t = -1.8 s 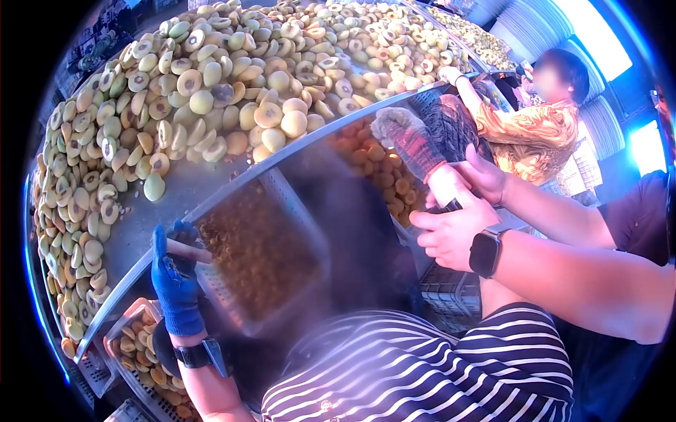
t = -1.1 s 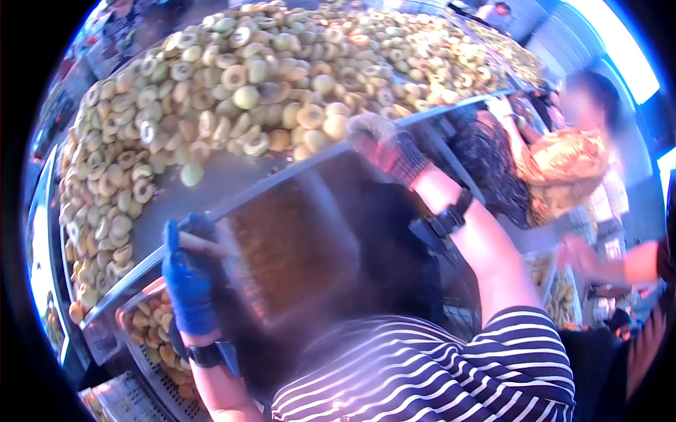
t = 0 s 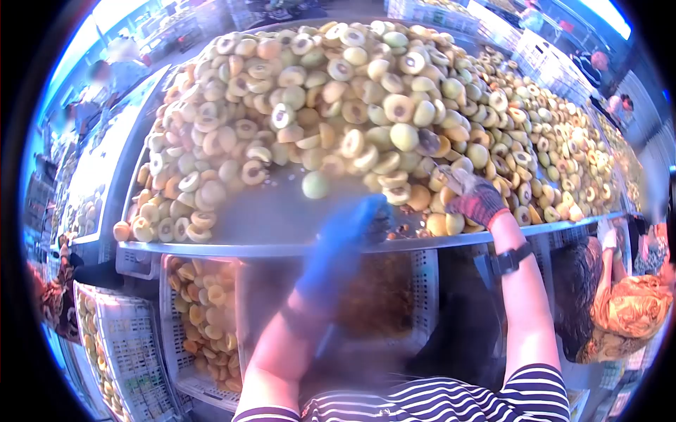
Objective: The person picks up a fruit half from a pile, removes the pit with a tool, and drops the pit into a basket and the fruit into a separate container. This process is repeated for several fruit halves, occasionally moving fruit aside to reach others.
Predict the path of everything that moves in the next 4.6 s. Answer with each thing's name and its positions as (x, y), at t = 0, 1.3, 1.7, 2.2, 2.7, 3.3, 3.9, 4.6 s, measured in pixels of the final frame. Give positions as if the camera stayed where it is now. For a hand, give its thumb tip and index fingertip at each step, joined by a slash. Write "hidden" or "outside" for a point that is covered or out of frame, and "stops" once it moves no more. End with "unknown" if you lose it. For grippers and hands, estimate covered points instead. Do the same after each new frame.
pitting tool with wooden handle: (448, 175) (405, 230) (376, 246) (371, 251) (368, 253) (367, 252) (372, 263) (370, 268)
yellow peach half: hidden (368, 232) (358, 241) (357, 244) (358, 248) (356, 249) (362, 253) (372, 249)
left hand: (369, 205)/(381, 202) (375, 229)/(378, 208) (339, 220)/(369, 212) (368, 239)/(360, 220) (371, 233)/(361, 236) (361, 237)/(357, 229) (365, 242)/(367, 218) (372, 224)/(380, 221)
right hand: (446, 207)/(455, 174) (397, 256)/(396, 234) (381, 262)/(386, 233) (387, 262)/(386, 261) (378, 261)/(377, 258) (378, 266)/(378, 258) (371, 280)/(371, 257) (358, 284)/(359, 267)

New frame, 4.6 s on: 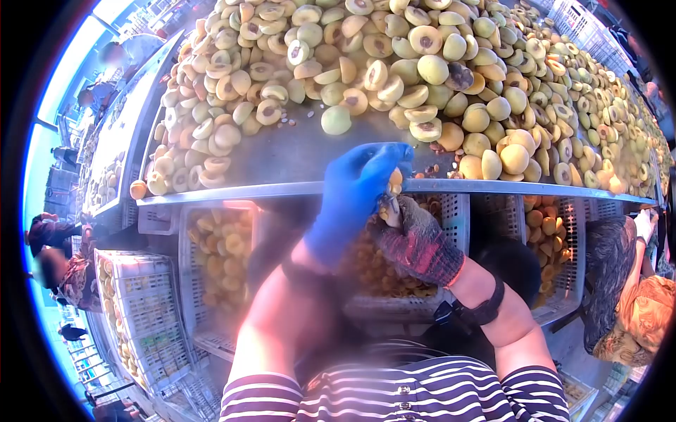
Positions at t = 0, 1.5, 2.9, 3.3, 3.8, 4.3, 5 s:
pitting tool with wooden handle: (391, 208) (415, 233) (394, 189) (374, 193) (373, 217) (421, 241) (453, 169)
yellow peach half: (392, 183) (401, 217) hidden hidden hidden hidden hidden
pale green peach half: (336, 120) (336, 120) (378, 167) (365, 168) (375, 190) hidden hidden
yellow peach half: (355, 101) (355, 101) (355, 101) (355, 101) (355, 101) (355, 101) (405, 147)
left hand: (391, 150)/(402, 150) (411, 222)/(413, 203) (382, 154)/(386, 132) (337, 127)/(374, 135) (366, 154)/(387, 157) (291, 145)/(288, 112) (418, 153)/(400, 138)
right hand: (375, 227)/(377, 206) (411, 258)/(421, 221) (381, 213)/(385, 194) (368, 210)/(362, 214) (396, 241)/(374, 247) (427, 261)/(422, 239) (443, 191)/(440, 173)

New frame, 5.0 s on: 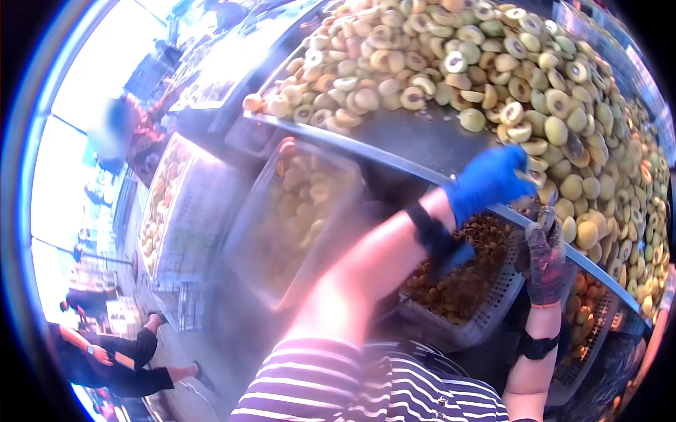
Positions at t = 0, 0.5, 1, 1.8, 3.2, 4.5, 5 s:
pitting tool with wooden handle: (547, 214) (486, 201) (485, 208) (473, 228) (557, 215) (508, 206) (518, 211)
yellow peach half: (525, 179) (474, 172) (487, 188) (480, 195) hidden hidden hidden
yellow peach half: hidden hidden hidden hidden (527, 228) (511, 185) (509, 184)
left hand: (531, 189)/(521, 172) (482, 170)/(491, 159) (490, 177)/(500, 169) (473, 160)/(492, 172) (530, 233)/(550, 192) (500, 157)/(520, 164) (512, 168)/(522, 162)
right hand: (534, 227)/(536, 214) (473, 212)/(486, 196) (466, 222)/(471, 205) (487, 265)/(461, 246) (532, 232)/(540, 226) (491, 216)/(505, 195) (506, 221)/(521, 210)

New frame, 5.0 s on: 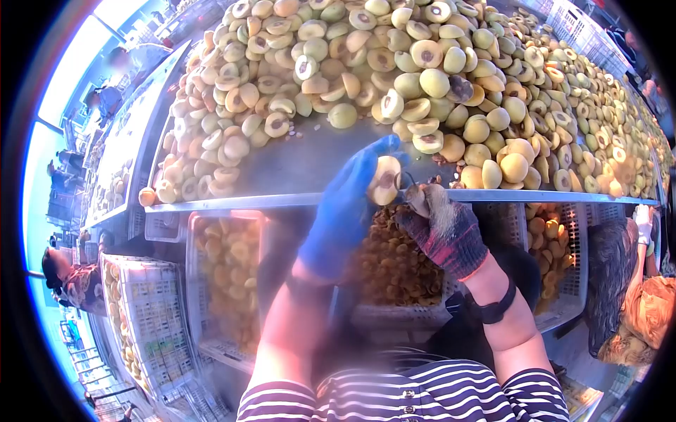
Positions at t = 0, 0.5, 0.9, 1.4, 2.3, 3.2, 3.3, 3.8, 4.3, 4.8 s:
pitting tool with wooden handle: (415, 196) (399, 204) (397, 214) (408, 206) (390, 239) (433, 304) (436, 284) outside outside (377, 2)
yellow peach half: (384, 179) (384, 191) (382, 201) (394, 188) (348, 214) hidden hidden hidden hidden hidden
left hand: (377, 163)/(392, 146) (380, 168)/(404, 164) (380, 177)/(395, 179) (393, 168)/(397, 161) (331, 169)/(377, 183) (372, 304)/(374, 269) (333, 288)/(338, 246) (203, 58)/(209, 41) (243, 34)/(256, 17) (290, 50)/(288, 40)
right hand: (406, 213)/(418, 193) (394, 226)/(407, 203) (389, 229)/(396, 208) (402, 229)/(396, 205) (416, 276)/(390, 260) (428, 332)/(423, 303) (445, 310)/(431, 286) (423, 10)/outside outside (367, 11)/(367, 15)

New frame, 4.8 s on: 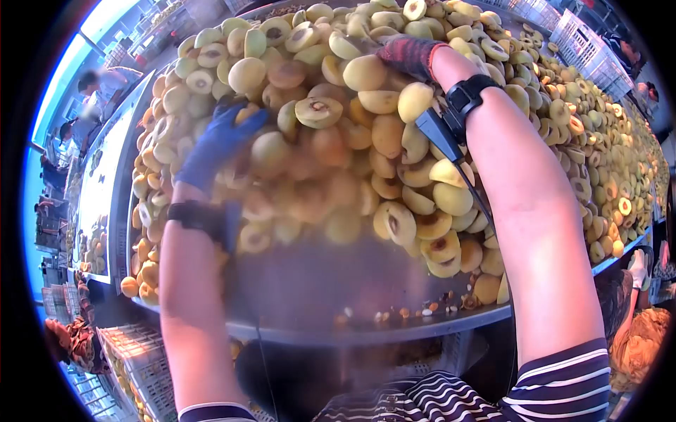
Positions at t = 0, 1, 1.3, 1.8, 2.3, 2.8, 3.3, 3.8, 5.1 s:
pitting tool with wooden handle: (384, 45) (443, 240) (437, 400) (397, 395) (355, 368) (356, 372) (369, 377) (395, 366) hidden
left hand: (258, 124)/(254, 104) (325, 366)/(301, 340) (327, 339)/(310, 329) (147, 319)/(147, 311) (151, 291)/(133, 287) (152, 282)/(148, 286) (172, 288)/(159, 281) (185, 311)/(175, 294) (390, 388)/(402, 369)
right hand: (367, 57)/(364, 58) (426, 278)/(441, 229) (421, 410)/(427, 396) (383, 404)/(395, 398) (347, 374)/(341, 366) (353, 377)/(345, 369) (362, 382)/(357, 372) (385, 374)/(377, 367) (403, 386)/(401, 377)

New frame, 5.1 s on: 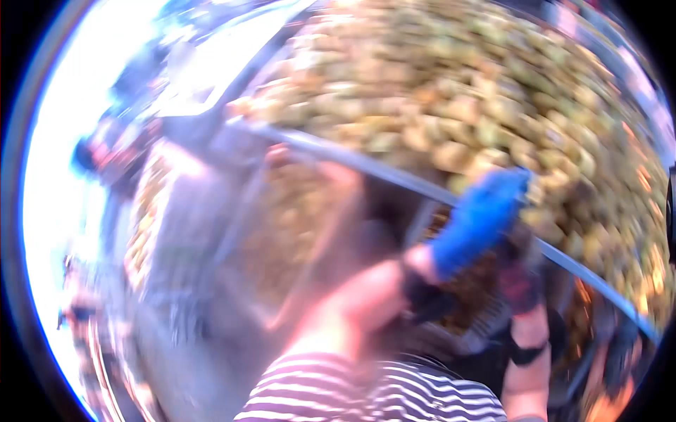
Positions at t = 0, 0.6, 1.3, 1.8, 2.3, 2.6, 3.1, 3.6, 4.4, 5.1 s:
pitting tool with wooden handle: hidden hidden (529, 230) (515, 235) (499, 246) (500, 246) (490, 260) (501, 256) (522, 243) (501, 229)
pale yellow peach half: hidden hidden (525, 206) (522, 212) (522, 221) (515, 221) (512, 244) (493, 223) hidden hidden
left hand: (516, 194)/(527, 185) (471, 179)/(481, 176) (513, 170)/(536, 181) (526, 181)/(535, 191) (532, 191)/(536, 209) (519, 179)/(531, 197) (536, 215)/(529, 234) (492, 175)/(518, 197) (489, 163)/(491, 149) (508, 198)/(514, 189)
right hand: (502, 239)/(505, 226) (479, 234)/(485, 216) (509, 239)/(528, 233) (499, 244)/(514, 229) (481, 254)/(494, 231) (483, 269)/(478, 249) (469, 284)/(466, 259) (489, 301)/(480, 282) (503, 267)/(515, 250) (489, 243)/(501, 233)

